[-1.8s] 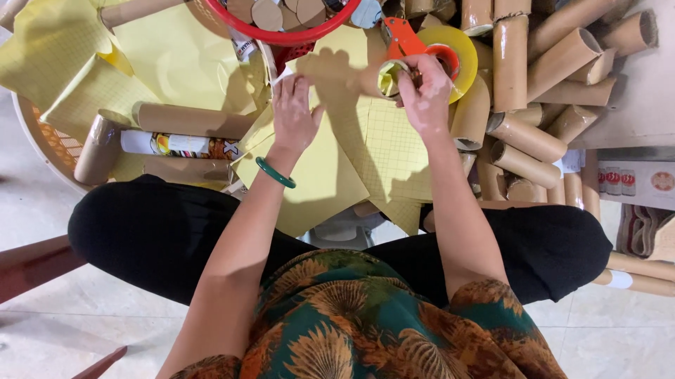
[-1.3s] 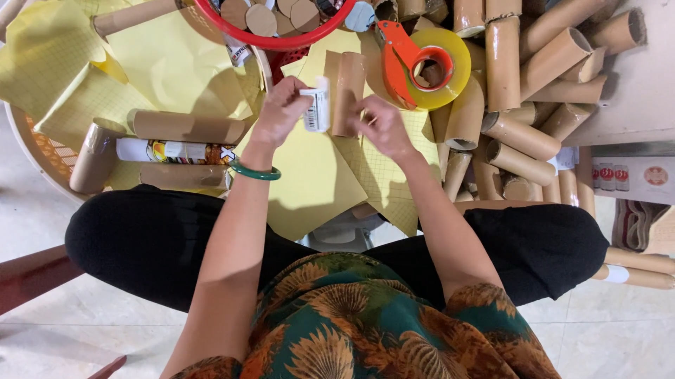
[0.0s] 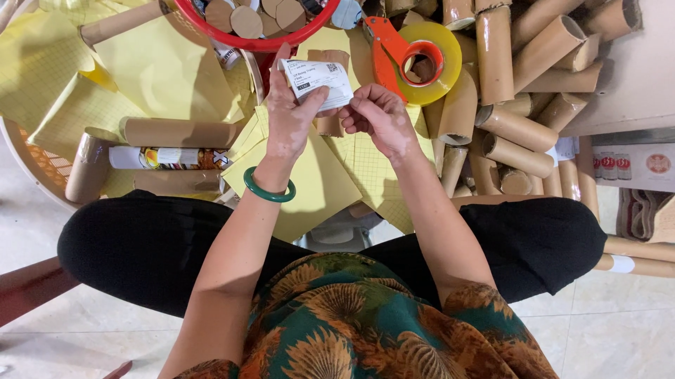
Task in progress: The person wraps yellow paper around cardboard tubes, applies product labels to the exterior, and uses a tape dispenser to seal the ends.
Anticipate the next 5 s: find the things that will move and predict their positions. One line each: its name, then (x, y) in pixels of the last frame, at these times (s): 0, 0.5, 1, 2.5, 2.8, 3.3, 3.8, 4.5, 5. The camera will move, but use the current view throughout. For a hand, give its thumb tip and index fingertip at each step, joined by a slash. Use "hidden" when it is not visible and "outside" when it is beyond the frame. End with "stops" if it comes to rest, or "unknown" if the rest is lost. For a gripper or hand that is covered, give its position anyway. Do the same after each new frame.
short cardboard tube: (330, 93) (330, 93) (330, 93) (330, 93) (331, 91) (338, 88) (347, 86) (334, 118) (352, 106)
white shipping label: (319, 83) (350, 83) (341, 107) (346, 96) (350, 96) (349, 96) (351, 94) (335, 123) (350, 109)
left hand: (323, 90)/(286, 44) (333, 94)/(277, 40) (334, 104)/(334, 106) (307, 98)/(312, 92) (346, 126)/(328, 89) (345, 125)/(321, 84) (348, 127)/(325, 87) (344, 122)/(327, 99) (354, 129)/(352, 124)
right hand: (356, 99)/(354, 102) (356, 101)/(358, 104) (350, 110)/(353, 111) (351, 99)/(353, 89) (355, 101)/(359, 91) (348, 103)/(358, 91) (354, 92)/(357, 76) (346, 102)/(349, 92) (363, 84)/(360, 82)

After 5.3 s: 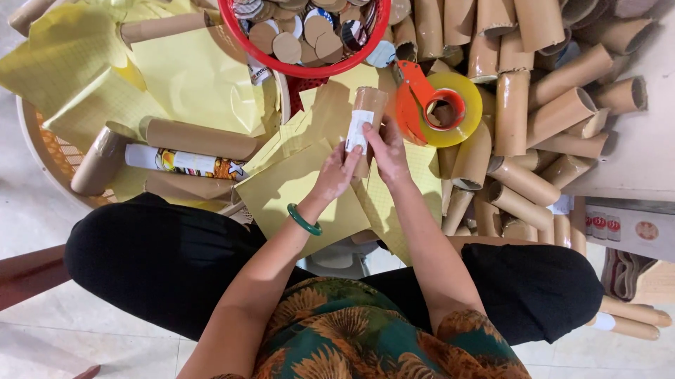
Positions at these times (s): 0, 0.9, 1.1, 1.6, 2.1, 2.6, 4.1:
short cardboard tube: (365, 131) (365, 122) (361, 128) (379, 120) (366, 113) (363, 121) (364, 118)
round cardboard cap: hidden hidden hidden hidden (335, 78) (360, 110) (368, 112)
orange tape dispenser with yellowish tape: (437, 106) (437, 106) (437, 106) (444, 102) (451, 99) (451, 99) (470, 105)
left hand: (359, 146)/(349, 143) (332, 91)/(335, 91) (303, 40)/(302, 34) (314, 47)/(310, 37) (320, 74)/(319, 73) (344, 100)/(341, 97) (363, 136)/(361, 94)
right hand: (366, 127)/(372, 112) (357, 131)/(371, 91) (344, 148)/(361, 96) (408, 101)/(421, 87) (359, 126)/(378, 85) (359, 145)/(382, 86) (468, 128)/(491, 85)

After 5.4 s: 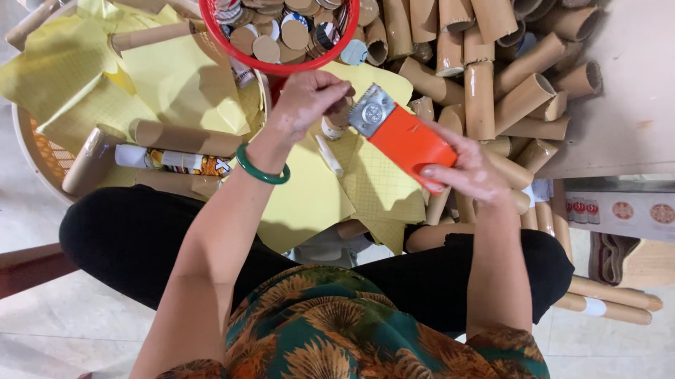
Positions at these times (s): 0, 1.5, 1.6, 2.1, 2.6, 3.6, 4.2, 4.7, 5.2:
round cardboard cap: (339, 107) (334, 120) (334, 116) (337, 112) (342, 110) hidden (337, 102) stops
orange tape dispenser with yellowish tape: (406, 140) (385, 157) (385, 155) (388, 151) (418, 139) (395, 128) (428, 163) (392, 152) (384, 149)
left hand: (347, 87)/(351, 92) (334, 106)/(335, 98) (333, 104)/(327, 89) (342, 114)/(334, 88) (353, 124)/(340, 87) (337, 71)/(357, 78) (282, 42)/(288, 53) (318, 96)/(317, 99) (369, 117)/(335, 76)
right hand: (422, 176)/(420, 123) (383, 176)/(390, 141) (384, 175)/(390, 141) (386, 171)/(392, 137) (382, 176)/(393, 130) (408, 166)/(410, 112) (439, 181)/(430, 142) (388, 166)/(398, 138) (375, 164)/(386, 133)

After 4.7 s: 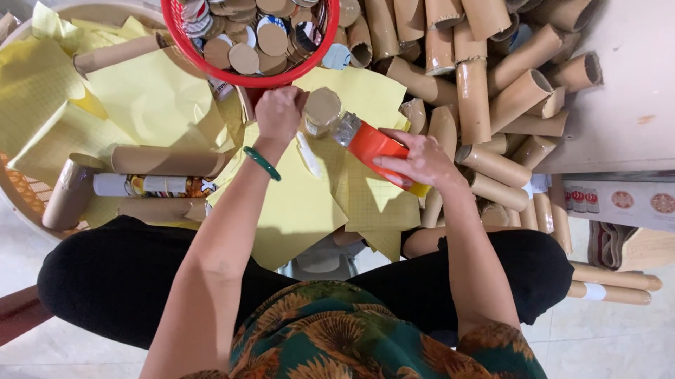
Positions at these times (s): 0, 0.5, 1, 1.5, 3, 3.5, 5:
short cardboard tube: (321, 113) (321, 113) (315, 112) (336, 108) (323, 102) hidden hidden
white shipping label: (312, 127) hidden hidden hidden (329, 103) hidden hidden
round cardboard cap: (322, 104) (321, 106) (294, 82) (314, 69) (313, 52) hidden hidden
orange tape dispenser with yellowish tape: (380, 151) (371, 148) (390, 147) (401, 148) stops
long cardboard tube: (168, 161) (168, 161) (168, 161) (168, 161) (168, 161) (168, 161) (306, 149)
rolled printed sheet: (154, 186) (154, 186) (154, 186) (154, 186) (154, 186) (154, 186) (175, 167)
white shipping label: (164, 185) (164, 185) (164, 185) (164, 185) (164, 185) (164, 185) (187, 161)
left hand: (300, 95)/(299, 98) (353, 116)/(314, 75) (316, 94)/(307, 66) (366, 122)/(345, 96) (321, 138)/(325, 119) (190, 40)/(185, 38) (188, 172)/(182, 147)
right hand: (376, 164)/(385, 134) (362, 164)/(372, 130) (366, 173)/(381, 131) (349, 160)/(374, 120) (391, 81)/(370, 80) (363, 96)/(355, 93) (322, 146)/(324, 130)

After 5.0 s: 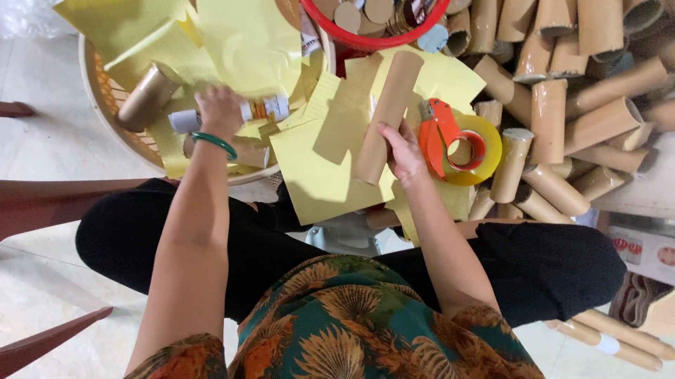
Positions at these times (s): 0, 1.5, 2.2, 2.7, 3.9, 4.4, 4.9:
long cardboard tube: (387, 118) (428, 120) stops
rolled printed sheet: (229, 114) (391, 116) (412, 135) (409, 123) (481, 117) stops
white shipping label: (243, 111) (379, 114) (395, 133) (416, 117) (390, 107) (417, 127) (414, 126)
left hand: (239, 123)/(239, 97) (360, 110)/(377, 122) (374, 128)/(388, 136) (389, 128)/(367, 106) (392, 102)/(392, 100) (411, 129)/(414, 124) (390, 114)/(394, 117)
right hand: (381, 127)/(384, 113) (388, 126)/(393, 113) (431, 110)/(433, 113) (426, 123)/(427, 123) (407, 130)/(405, 131) (416, 128)/(414, 130) (426, 128)/(423, 128)

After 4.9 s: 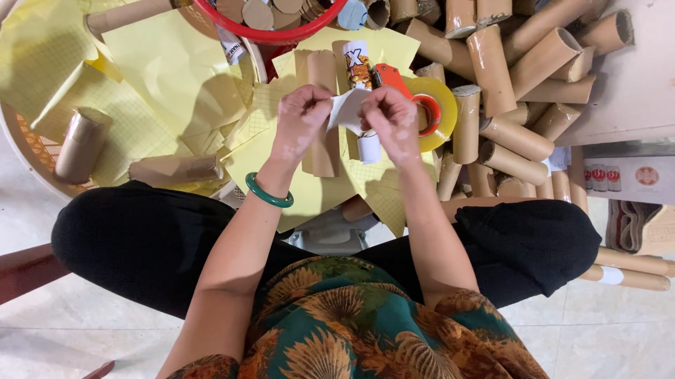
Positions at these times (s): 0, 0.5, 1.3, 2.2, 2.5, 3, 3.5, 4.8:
long cardboard tube: (322, 114) (322, 114) (322, 114) (318, 102) (326, 104) (351, 105) (322, 117) hidden
rolled printed sheet: (363, 101) (363, 101) (363, 101) (363, 101) (363, 101) (363, 101) (363, 93) (284, 95)
white shipping label: (349, 108) (354, 105) (320, 84) (342, 119) (343, 119) (349, 117) (318, 127) hidden
left hand: (328, 101)/(333, 103) (348, 110)/(349, 104) (319, 93)/(326, 86) (336, 141)/(329, 118) (342, 151)/(316, 111) (340, 138)/(339, 114) (311, 117)/(301, 119) (334, 100)/(321, 84)
right hand: (365, 107)/(364, 108) (358, 108)/(359, 110) (343, 107)/(333, 86) (355, 119)/(358, 101) (354, 121)/(359, 101) (348, 114)/(350, 88) (354, 129)/(352, 96) (332, 131)/(338, 107)

